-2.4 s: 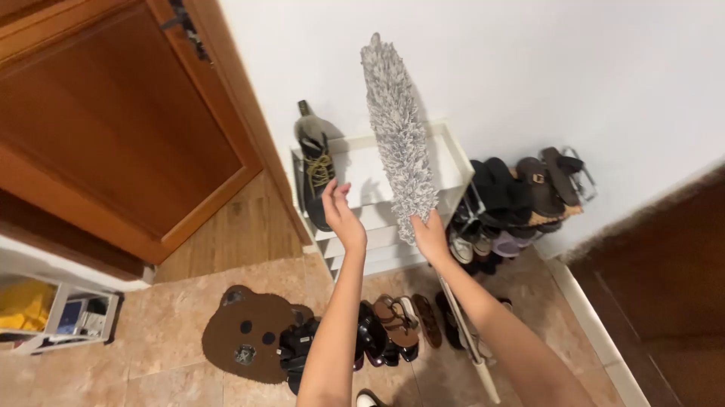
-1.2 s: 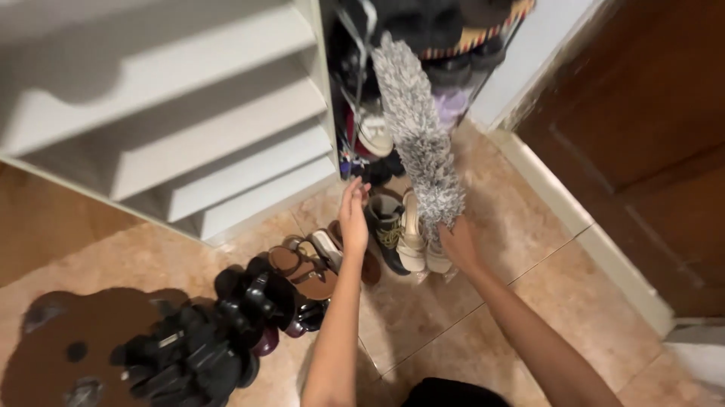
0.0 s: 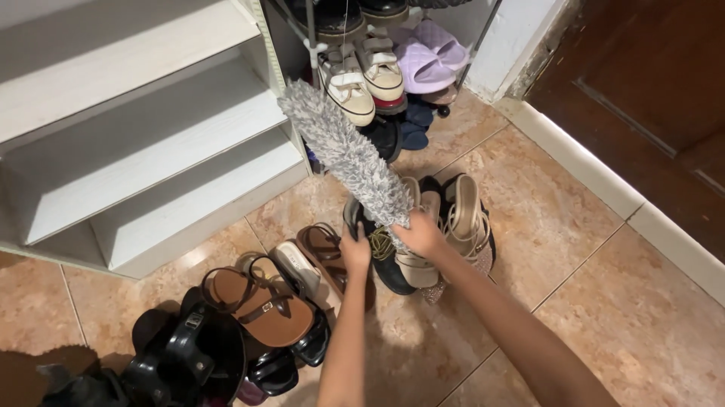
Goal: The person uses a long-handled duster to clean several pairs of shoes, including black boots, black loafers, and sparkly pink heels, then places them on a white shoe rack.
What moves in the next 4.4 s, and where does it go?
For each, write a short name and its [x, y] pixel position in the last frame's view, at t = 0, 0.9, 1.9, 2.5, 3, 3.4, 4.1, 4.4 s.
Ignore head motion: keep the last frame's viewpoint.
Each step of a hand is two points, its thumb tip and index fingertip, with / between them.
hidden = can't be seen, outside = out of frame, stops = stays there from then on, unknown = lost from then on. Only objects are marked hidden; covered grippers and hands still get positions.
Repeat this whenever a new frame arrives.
gray fluffy long-handled duster: [351, 158] [347, 121] outside hidden hidden hidden hidden hidden
black boot with yellow laces: [381, 251] [338, 215] outside hidden hidden hidden hidden hidden
left hand: [359, 222]/[350, 217] [294, 191]/[313, 194] [161, 118]/[189, 126] unknown
right hand: [391, 223]/[395, 214] [390, 220]/[391, 198] [380, 190]/[366, 154] unknown

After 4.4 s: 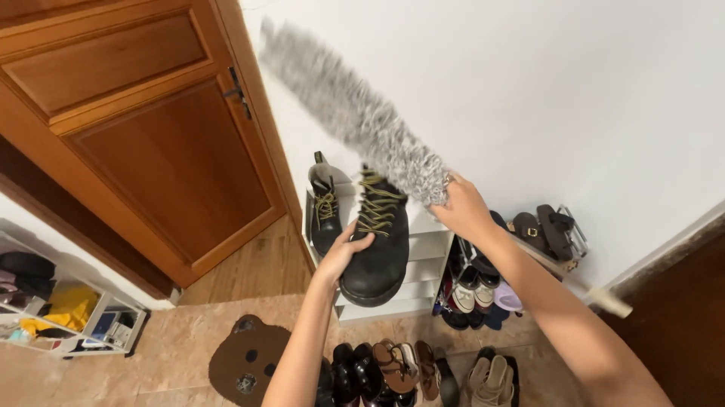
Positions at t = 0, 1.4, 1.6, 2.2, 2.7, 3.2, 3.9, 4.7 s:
gray fluffy long-handled duster: [362, 122] [375, 92] [275, 205] [336, 170] [300, 200] [296, 211] [346, 162] [340, 175]
black boot with yellow laces: [377, 237] [360, 217] [372, 182] [356, 218] [371, 183] [369, 191] [366, 244] [368, 238]
left hand: [373, 236]/[370, 216] [332, 219]/[355, 213] [335, 211]/[349, 208] [339, 220]/[301, 196] [352, 227]/[320, 199] [348, 238]/[326, 205] [365, 258]/[326, 204] [352, 271]/[341, 231]
right hand: [431, 202]/[433, 188] [415, 180]/[414, 161] [383, 262]/[388, 262] [394, 232]/[400, 226] [396, 246]/[400, 240] [402, 269]/[404, 269] [420, 229]/[420, 228] [425, 245]/[419, 243]

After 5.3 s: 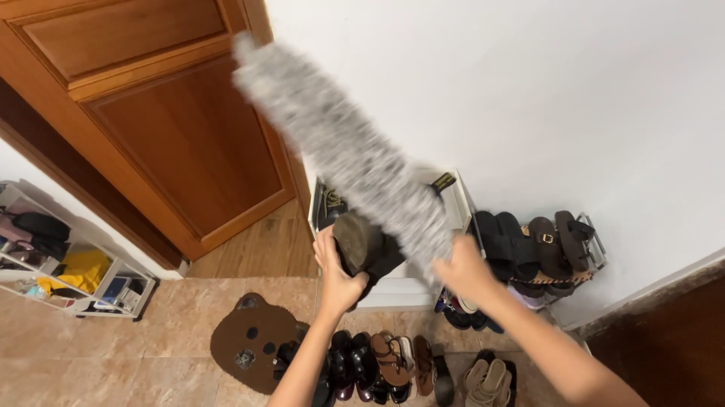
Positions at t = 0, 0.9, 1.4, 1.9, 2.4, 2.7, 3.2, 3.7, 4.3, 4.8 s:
gray fluffy long-handled duster: [351, 156] [317, 246] [394, 125] [337, 142] [395, 136] [445, 135] [448, 110] [396, 119] [387, 136] [384, 149]
black boot with yellow laces: [372, 243] [363, 198] [358, 244] [378, 264] [383, 265] [408, 285] [409, 238] [376, 211] [370, 211] [367, 214]
left hand: [362, 272]/[343, 226] [356, 254]/[348, 224] [341, 266]/[351, 241] [352, 254]/[372, 263] [358, 266]/[381, 264] [384, 285]/[409, 285] [396, 273]/[406, 270] [365, 246]/[365, 243] [359, 240]/[360, 238] [358, 242]/[355, 243]
right hand: [438, 254]/[435, 252] [429, 299]/[425, 288] [451, 208]/[455, 202] [436, 225]/[450, 188] [416, 217]/[428, 186] [437, 232]/[439, 221] [431, 194]/[433, 184] [397, 181]/[399, 170] [385, 183]/[389, 173] [379, 193]/[388, 183]

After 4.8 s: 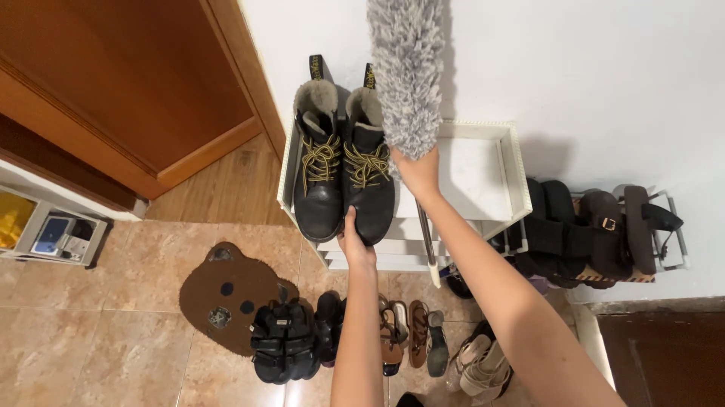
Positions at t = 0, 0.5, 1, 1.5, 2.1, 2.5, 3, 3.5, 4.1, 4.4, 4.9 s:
gray fluffy long-handled duster: [408, 70] [397, 84] [397, 86] [406, 114] [473, 132] [498, 199] [562, 288] [546, 346] [542, 344] [522, 347] [513, 336]
black boot with yellow laces: [367, 170] [366, 172] [364, 166] [365, 163] [359, 148] stops
black tassel loafer: [506, 362] [506, 362] [506, 362] [506, 362] [506, 362] [506, 362] [506, 362] [506, 362] [506, 362] [506, 362] [500, 339]
left hand: [351, 209]/[347, 208] [360, 209]/[363, 208] [365, 209]/[356, 206] [363, 212]/[344, 214] [361, 224]/[343, 229] [380, 251]/[387, 243] [402, 295]/[417, 290] [419, 336]/[428, 333] [482, 361]/[489, 359] [484, 376]/[487, 368] [468, 347]/[450, 318]
right hand: [392, 145]/[406, 129] [391, 171]/[397, 160] [391, 184]/[397, 173] [400, 200]/[402, 193] [462, 221]/[462, 209] [492, 288]/[505, 271] [539, 376]/[552, 361] outside/[534, 400] [507, 381]/[518, 382] [492, 375]/[502, 380] [481, 359]/[492, 357]

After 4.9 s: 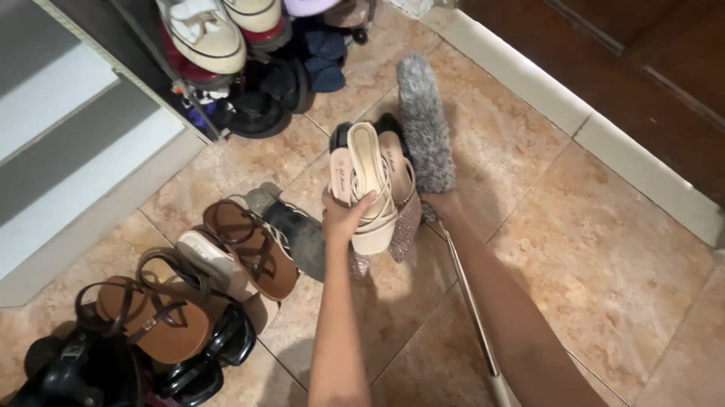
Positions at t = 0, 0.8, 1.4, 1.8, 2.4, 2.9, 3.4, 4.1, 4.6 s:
gray fluffy long-handled duster: [426, 127] [470, 72] [454, 1] outside hidden hidden hidden hidden hidden
black tassel loafer: [394, 136] [435, 147] [415, 146] [271, 26] hidden hidden hidden hidden hidden
beige strappy sandal: [369, 190] [370, 204] [400, 220] stops
left hand: [373, 196]/[325, 186] [354, 198]/[320, 199] [339, 146]/[390, 128] [275, 90]/[326, 67] unknown
right hand: [418, 194]/[431, 180] [454, 168]/[466, 163] [457, 180]/[431, 150] [457, 122]/[442, 129] unknown

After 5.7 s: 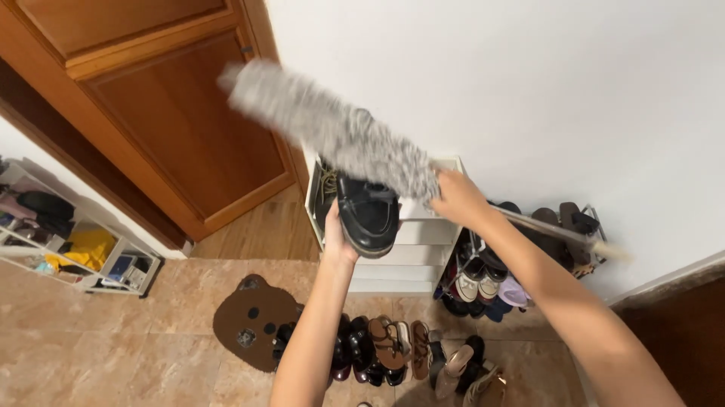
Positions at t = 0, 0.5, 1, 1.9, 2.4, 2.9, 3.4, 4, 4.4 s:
gray fluffy long-handled duster: [340, 133] [334, 108] [338, 108] [297, 194] [389, 87] [390, 89] [321, 119] [279, 213] [318, 119]
black tassel loafer: [367, 198] [359, 220] [361, 239] [371, 180] [365, 219] [379, 234] [359, 242] [347, 200] [354, 233]
left hand: [342, 193]/[366, 189] [335, 215]/[368, 212] [347, 227]/[389, 230] [352, 222]/[348, 208] [347, 230]/[352, 208] [377, 232]/[357, 197] [351, 212]/[360, 211] [344, 208]/[350, 202] [344, 204]/[347, 204]
right hand: [418, 199]/[428, 197] [403, 195]/[397, 182] [411, 195]/[413, 175] [400, 238]/[386, 208] [419, 171]/[420, 161] [388, 183]/[394, 164] [395, 192]/[402, 202] [384, 252]/[377, 224] [391, 190]/[398, 164]

